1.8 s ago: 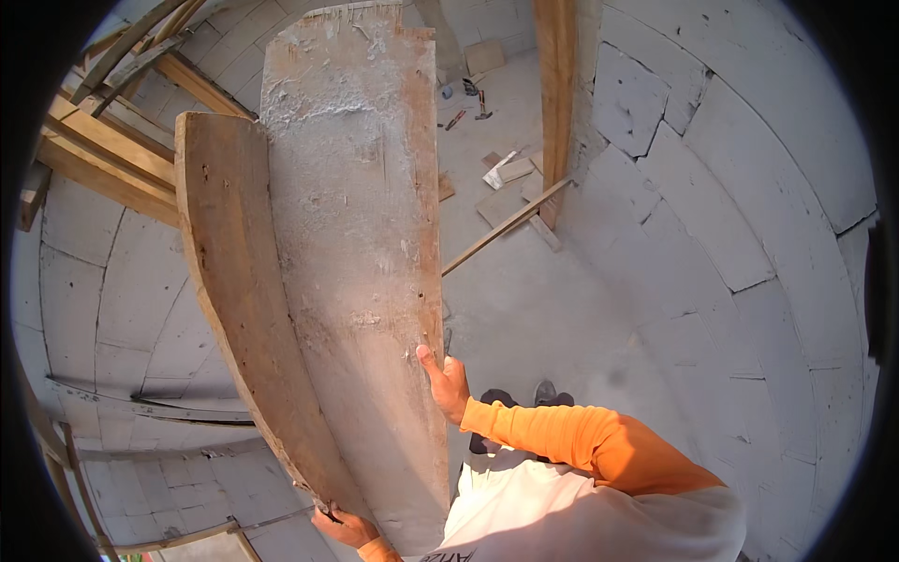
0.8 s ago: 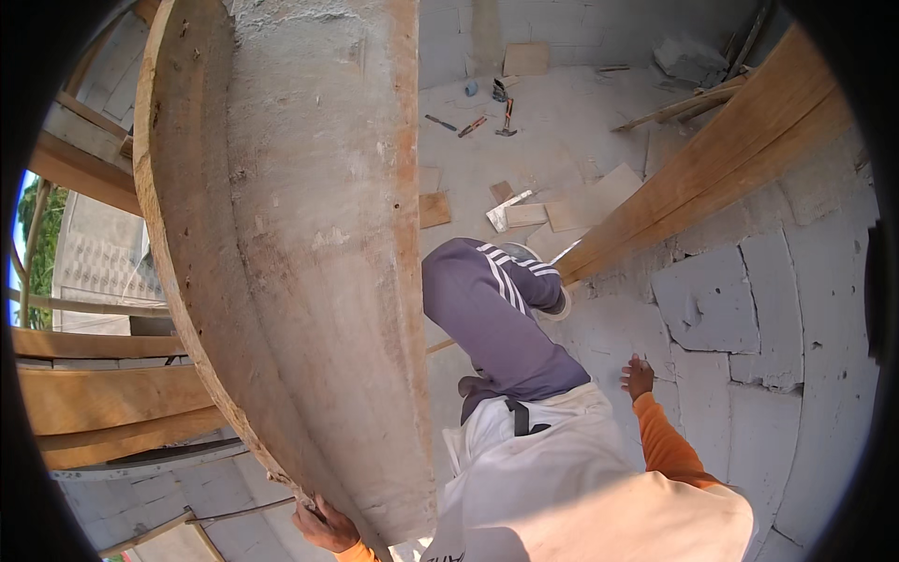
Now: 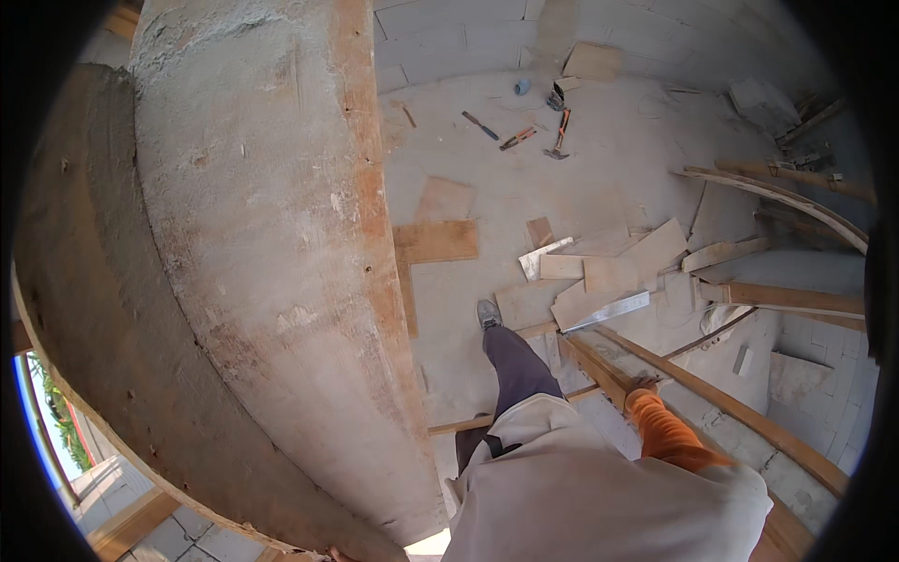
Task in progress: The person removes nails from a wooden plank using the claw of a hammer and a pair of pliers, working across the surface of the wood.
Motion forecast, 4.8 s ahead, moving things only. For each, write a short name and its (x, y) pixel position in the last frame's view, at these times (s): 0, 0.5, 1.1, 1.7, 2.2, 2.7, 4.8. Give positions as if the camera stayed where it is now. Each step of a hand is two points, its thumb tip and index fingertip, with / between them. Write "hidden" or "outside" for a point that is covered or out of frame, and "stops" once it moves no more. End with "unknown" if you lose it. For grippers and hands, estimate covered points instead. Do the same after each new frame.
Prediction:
L-shaped cement-stained wooden formwork: (239, 295) (237, 299) (311, 205) (451, 129) (530, 133) (558, 103) (568, 139)
left hand: (341, 547)/(322, 557) (358, 540)/(338, 550) (336, 431)/(312, 427) (422, 276)/(399, 259) (550, 163)/(527, 134) (545, 171)/(525, 153) (668, 156)/(673, 168)
right hand: (630, 405)/(642, 377) (629, 398)/(637, 388) (612, 384)/(629, 375) (563, 6)/(569, 4) outside outside unknown

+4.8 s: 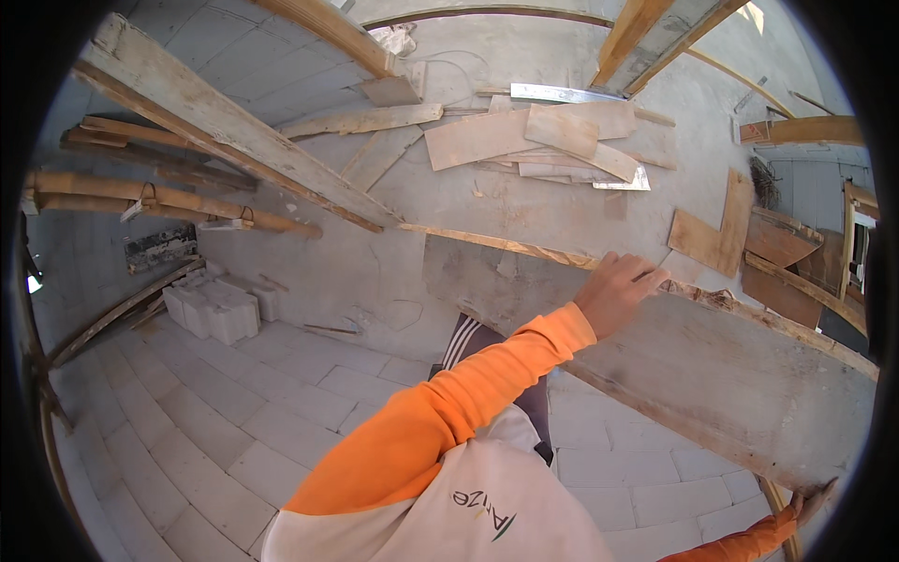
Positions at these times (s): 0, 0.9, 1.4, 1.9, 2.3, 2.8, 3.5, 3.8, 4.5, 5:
L-shaped cement-stained wooden formwork: (653, 330) (536, 278) (512, 246) (500, 250) stops
long wooden plank with side board: (236, 136) (236, 136) (236, 136) (236, 136) (233, 150) (196, 144) (226, 108) (246, 122) (241, 147) (291, 159)
left hand: (646, 290)/(666, 274) (463, 244)/(472, 236) (486, 226)/(491, 219) (349, 157)/(316, 164) (291, 142)/(289, 154) (248, 138)/(242, 144) (254, 103)/(243, 111) (245, 113)/(233, 120) (267, 123)/(237, 135) (457, 216)/(449, 199)

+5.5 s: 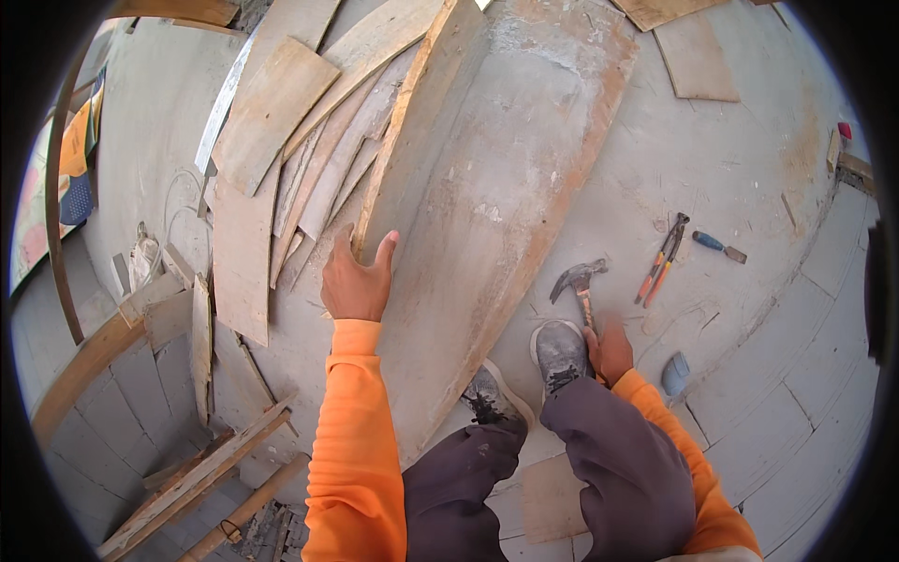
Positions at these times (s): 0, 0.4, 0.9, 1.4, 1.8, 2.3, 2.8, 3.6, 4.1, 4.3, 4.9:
L-shaped cement-stained wooden formwork: (457, 239) (448, 229) (440, 258) (441, 264) (427, 275) (431, 287) (438, 290) (437, 306) (420, 320) (414, 329) (405, 344)
claw hammer with orange and black handle: (587, 313) (597, 304) (659, 157) (569, 82) (570, 125) (554, 196) (495, 236) (568, 265) (499, 303) (492, 313) (506, 301)
left hand: (392, 240)/(347, 228) (384, 242)/(361, 237) (384, 259)/(355, 263) (384, 263)/(356, 264) (384, 266)/(352, 276) (388, 262)/(363, 267) (401, 255)/(370, 260) (369, 341)/(326, 328) (365, 336)/(343, 359) (368, 334)/(345, 359) (376, 318)/(347, 342)
right hand: (591, 331)/(601, 314) (602, 333)/(615, 318) (634, 242)/(654, 193) (554, 148)/(571, 127) (565, 196)/(579, 169) (548, 263)/(560, 248) (516, 281)/(528, 270) (572, 318)/(577, 306) (524, 341)/(517, 320) (509, 361)/(506, 339) (512, 350)/(517, 334)

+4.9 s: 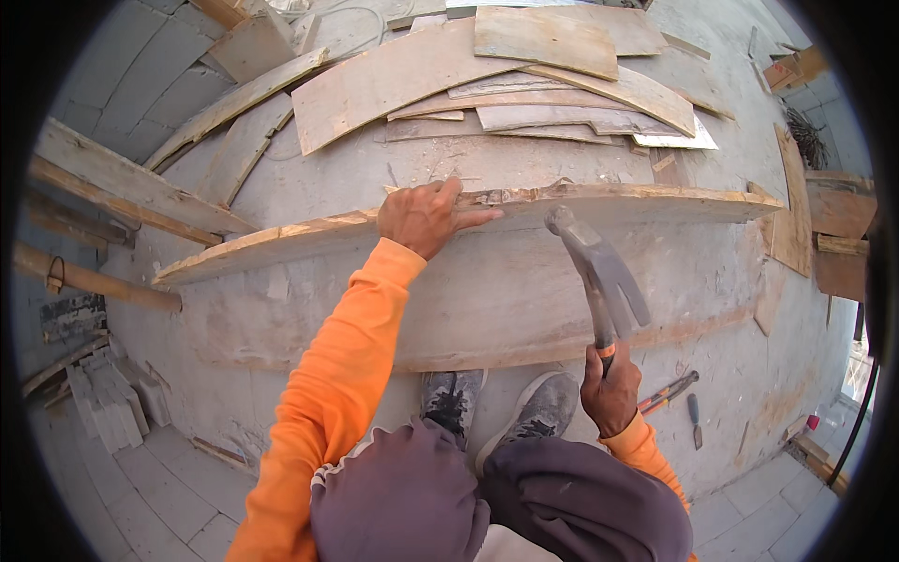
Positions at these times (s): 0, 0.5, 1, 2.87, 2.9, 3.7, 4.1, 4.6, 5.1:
L-shaped cement-stained wooden formwork: (492, 267) (484, 264) (500, 250) (491, 251) (492, 251) (488, 249) (477, 248) (482, 248) (504, 246)
claw hammer with orange and black handle: (601, 312) (595, 320) (590, 305) (557, 285) (572, 286) (624, 322) (538, 278) (495, 272) (492, 275)
left hand: (495, 220)/(442, 211) (513, 214)/(458, 202) (526, 199)/(468, 189) (447, 194)/(383, 202) (448, 194)/(383, 201) (466, 189)/(391, 196) (466, 193)/(394, 196) (458, 170)/(400, 184) (453, 164)/(404, 182)
right hand: (583, 352)/(599, 341) (577, 350)/(593, 343) (579, 336)/(594, 334) (566, 335)/(574, 324) (573, 335)/(582, 326) (578, 349)/(587, 344) (550, 331)/(562, 327) (511, 322)/(523, 315) (513, 322)/(529, 320)

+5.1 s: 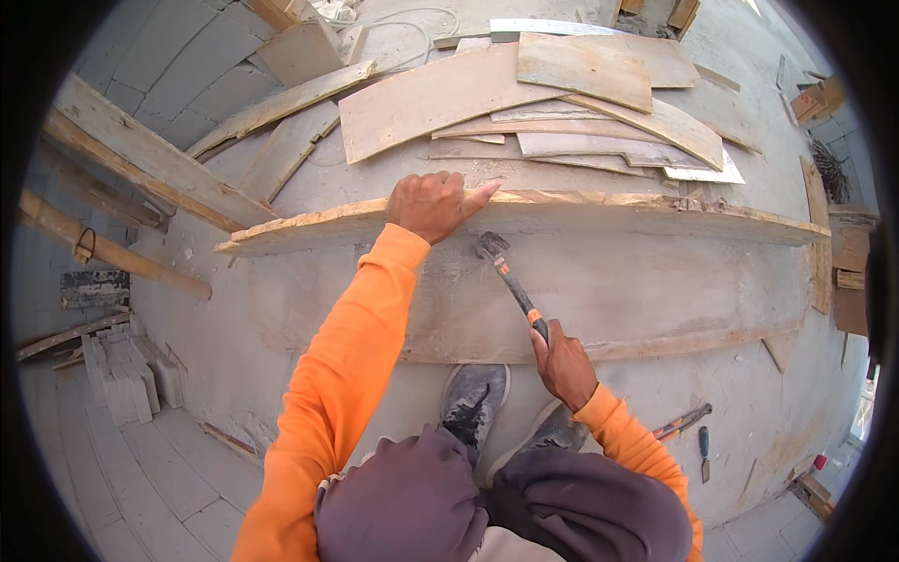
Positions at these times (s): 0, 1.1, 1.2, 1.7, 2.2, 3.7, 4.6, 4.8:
L-shaped cement-stained wooden formwork: (534, 267) (525, 268) (514, 269) (479, 270) (455, 261) (481, 275) (477, 262) (472, 267)
claw hammer with orange and black handle: (520, 294) (573, 308) (581, 314) (548, 304) (484, 272) (409, 273) (463, 260) (460, 258)
left hand: (491, 186)/(444, 199) (510, 178)/(462, 196) (513, 183)/(464, 197) (354, 203)/(337, 199) (307, 195)/(311, 212) (306, 201)/(311, 218) (306, 183)/(310, 203) (307, 190)/(311, 210)
right hand: (536, 340)/(551, 339) (577, 354)/(586, 357) (581, 359)/(587, 364) (555, 364)/(560, 339) (498, 320)/(500, 294) (454, 297)/(465, 285) (508, 301)/(520, 291) (501, 307)/(511, 296)

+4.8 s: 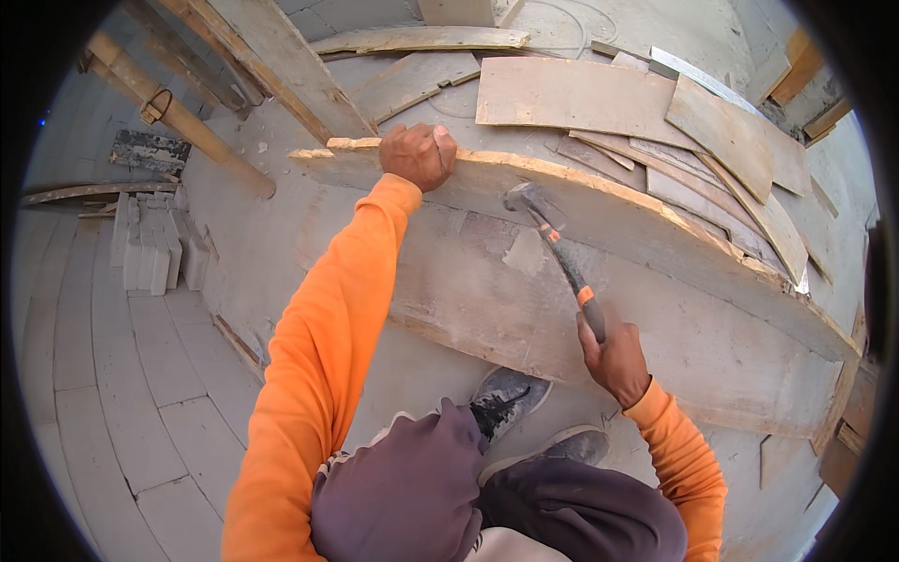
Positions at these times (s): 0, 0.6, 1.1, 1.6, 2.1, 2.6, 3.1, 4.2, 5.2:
L-shaped cement-stained wooden formwork: (579, 278) (580, 279) (580, 277) (577, 274) (585, 283) (591, 281) (600, 280) (600, 280) (547, 269)
claw hammer with orange and black handle: (567, 263) (606, 288) (587, 282) (536, 252) (516, 275) (683, 316) (705, 314) (597, 184) (476, 246)
left hand: (441, 132)/(435, 152) (446, 127)/(439, 147) (447, 127)/(436, 150) (449, 128)/(437, 154) (440, 142)/(429, 165) (467, 146)/(453, 159) (656, 412)/(631, 406) (546, 316)/(549, 335) (352, 166)/(349, 168)
right hand: (586, 326)/(598, 319) (615, 341)/(627, 338) (603, 341)/(615, 340) (558, 320)/(575, 307) (547, 334)/(564, 329) (692, 352)/(668, 369) (699, 358)/(689, 380) (623, 246)/(582, 257) (484, 299)/(495, 285)

